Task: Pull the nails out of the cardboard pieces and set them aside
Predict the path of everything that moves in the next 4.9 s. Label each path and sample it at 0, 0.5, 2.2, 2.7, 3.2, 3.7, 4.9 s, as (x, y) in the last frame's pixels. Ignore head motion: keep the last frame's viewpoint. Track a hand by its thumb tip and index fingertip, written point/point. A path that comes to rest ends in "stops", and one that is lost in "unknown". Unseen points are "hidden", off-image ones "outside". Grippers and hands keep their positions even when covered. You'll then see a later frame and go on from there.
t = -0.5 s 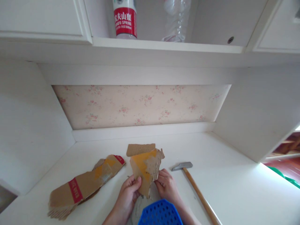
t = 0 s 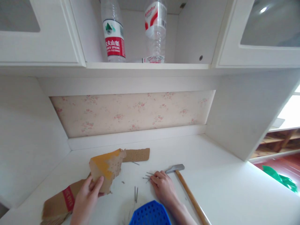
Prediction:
torn cardboard piece with yellow tape: (106, 169) (96, 178) (84, 173) stops
left hand: (103, 176)/(100, 173) (91, 185)/(90, 175) unknown
right hand: (152, 179)/(150, 184) (154, 181)/(149, 177) (154, 176)/(150, 174) (143, 195)/(138, 190) (141, 196)/(142, 199) (154, 186)/(144, 181) (154, 176)/(149, 178)

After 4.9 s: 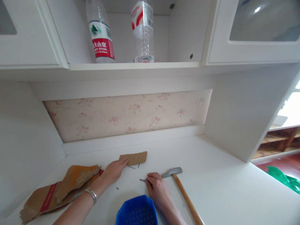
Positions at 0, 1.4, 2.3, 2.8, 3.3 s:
perforated rectangular cardboard piece: (134, 159) hidden outside (131, 222) (131, 224)
right hand: (148, 181)/(144, 183) (153, 174)/(151, 175) (133, 204)/(129, 205) (176, 203)/(178, 186) unknown

